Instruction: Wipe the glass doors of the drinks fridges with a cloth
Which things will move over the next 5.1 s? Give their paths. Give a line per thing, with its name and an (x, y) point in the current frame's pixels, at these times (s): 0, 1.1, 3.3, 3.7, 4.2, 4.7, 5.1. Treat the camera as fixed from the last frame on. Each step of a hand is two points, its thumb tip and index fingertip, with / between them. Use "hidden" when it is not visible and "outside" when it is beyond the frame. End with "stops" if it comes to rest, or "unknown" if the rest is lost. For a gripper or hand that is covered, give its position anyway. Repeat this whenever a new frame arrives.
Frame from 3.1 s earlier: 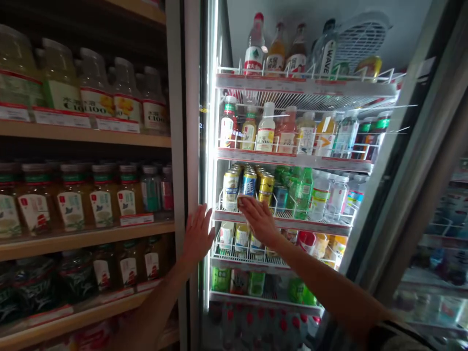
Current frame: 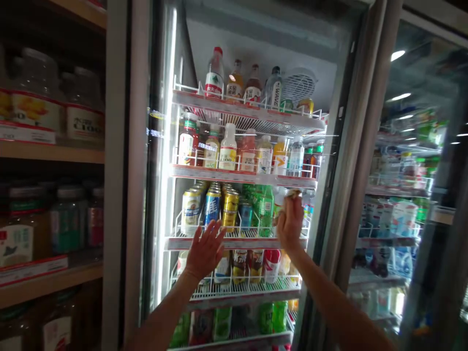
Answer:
small beige cloth: (292, 197) (296, 175) (312, 123) (254, 108) (161, 116) (175, 187) (231, 193)
left hand: (223, 246)/(228, 229) (203, 210)/(199, 192) (191, 168)/(186, 146) (191, 168)/(187, 148) (141, 209)/(137, 189) (130, 216)/(127, 196) (168, 199)/(164, 182)
right hand: (283, 215)/(284, 198) (283, 193)/(284, 176) (292, 142)/(294, 124) (244, 138)/(241, 115) (175, 146)/(155, 127) (193, 198)/(171, 185) (241, 206)/(227, 195)

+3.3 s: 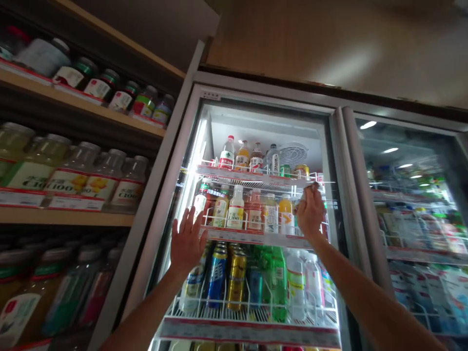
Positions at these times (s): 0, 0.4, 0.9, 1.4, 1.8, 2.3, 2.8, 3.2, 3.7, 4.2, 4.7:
small beige cloth: (310, 190) (259, 180) (188, 187) (187, 252) (241, 259) (264, 250) (280, 184) (318, 192) (330, 208) (309, 221) (295, 231)
left hand: (204, 231)/(203, 212) (205, 231)/(203, 213) (151, 277)/(154, 254) (140, 286)/(143, 262) (179, 266)/(178, 246) (216, 234)/(211, 214) (213, 217)/(209, 198) (222, 210)/(217, 192) (221, 212)/(217, 195) (219, 241)/(216, 220) (219, 244)/(216, 222)
right hand: (296, 206)/(294, 190) (252, 203)/(249, 185) (193, 210)/(181, 196) (203, 264)/(184, 250) (250, 275)/(236, 261) (273, 263)/(262, 248) (278, 201)/(274, 187) (310, 205)/(310, 193) (311, 217)/(311, 202) (296, 239)/(293, 221) (300, 249)/(298, 231)

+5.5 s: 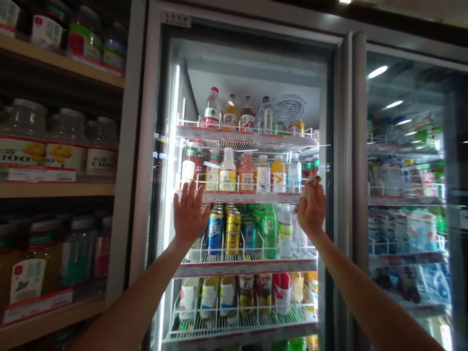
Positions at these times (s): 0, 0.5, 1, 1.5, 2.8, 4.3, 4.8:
small beige cloth: (313, 185) (306, 191) (263, 191) (252, 178) (239, 177) (285, 177) (225, 188)
left hand: (208, 204)/(202, 184) (208, 204)/(203, 185) (208, 204)/(203, 185) (208, 205)/(202, 185) (208, 205)/(202, 186) (207, 206)/(202, 187) (243, 204)/(244, 189)
right hand: (297, 200)/(299, 185) (292, 203)/(296, 187) (274, 206)/(273, 189) (253, 195)/(249, 178) (242, 201)/(233, 185) (275, 194)/(282, 176) (260, 192)/(262, 172)

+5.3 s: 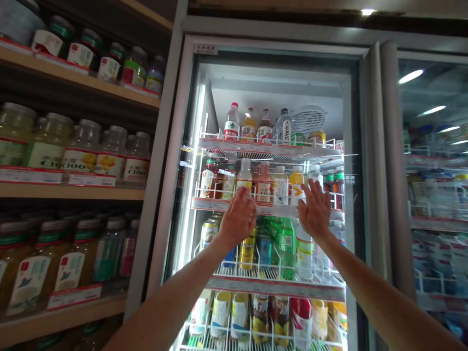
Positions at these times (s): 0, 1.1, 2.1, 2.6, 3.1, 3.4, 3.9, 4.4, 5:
small beige cloth: (244, 193) (196, 179) (225, 191) (232, 191) (252, 211) (212, 188) (241, 204) (225, 213) (203, 200)
left hand: (248, 211)/(249, 195) (222, 199)/(225, 186) (234, 212)/(239, 196) (237, 209)/(236, 189) (250, 225)/(253, 207) (232, 208)/(233, 190) (236, 221)/(241, 205) (222, 231)/(229, 216) (220, 223)/(223, 207)
right hand: (298, 199)/(300, 183) (300, 201)/(300, 185) (300, 202)/(301, 185) (300, 202)/(300, 185) (300, 203)/(300, 186) (300, 202)/(300, 186) (301, 206)/(302, 188) (301, 207)/(302, 190) (303, 210)/(303, 193)

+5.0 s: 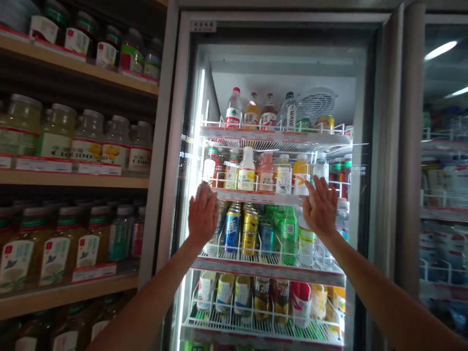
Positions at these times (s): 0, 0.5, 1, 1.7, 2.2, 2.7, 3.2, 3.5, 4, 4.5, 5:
small beige cloth: (205, 188) (238, 216) (240, 194) (261, 184) (210, 147) (196, 146) (245, 157) (221, 146) (245, 151) (247, 161) (221, 161)
left hand: (221, 211)/(224, 195) (234, 232)/(242, 219) (242, 213)/(247, 200) (257, 199)/(265, 187) (226, 166)/(227, 153) (220, 164)/(219, 152) (250, 177)/(254, 164) (241, 167)/(243, 154) (253, 173)/(255, 159) (245, 177)/(250, 163) (222, 178)/(225, 165)
right hand: (305, 199)/(306, 181) (310, 214)/(309, 197) stops

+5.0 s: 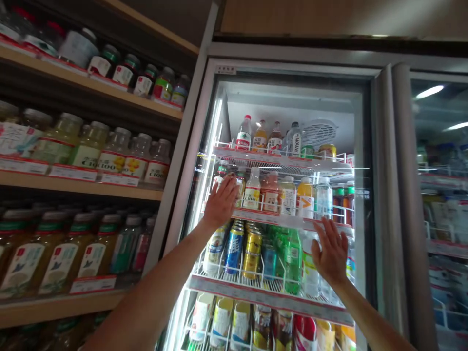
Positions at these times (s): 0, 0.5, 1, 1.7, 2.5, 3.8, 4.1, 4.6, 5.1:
small beige cloth: (230, 180) (228, 178) (213, 170) (276, 199) (261, 197) (368, 208) (307, 205) (322, 210) (319, 223)
left hand: (230, 196)/(234, 184) (237, 196)/(241, 183) (232, 187)/(232, 174) (281, 222)/(285, 206) (244, 206)/(234, 183) (244, 208)/(241, 188) (244, 208)/(241, 188) (243, 209)/(241, 190) (235, 220)/(235, 201)
right hand: (313, 239)/(313, 222) (313, 239)/(313, 221) (313, 239)/(313, 222) (314, 238)/(313, 222) (259, 212)/(258, 196) (337, 215)/(347, 200) (312, 223)/(311, 205) (307, 228)/(317, 209) (312, 230)/(315, 213)

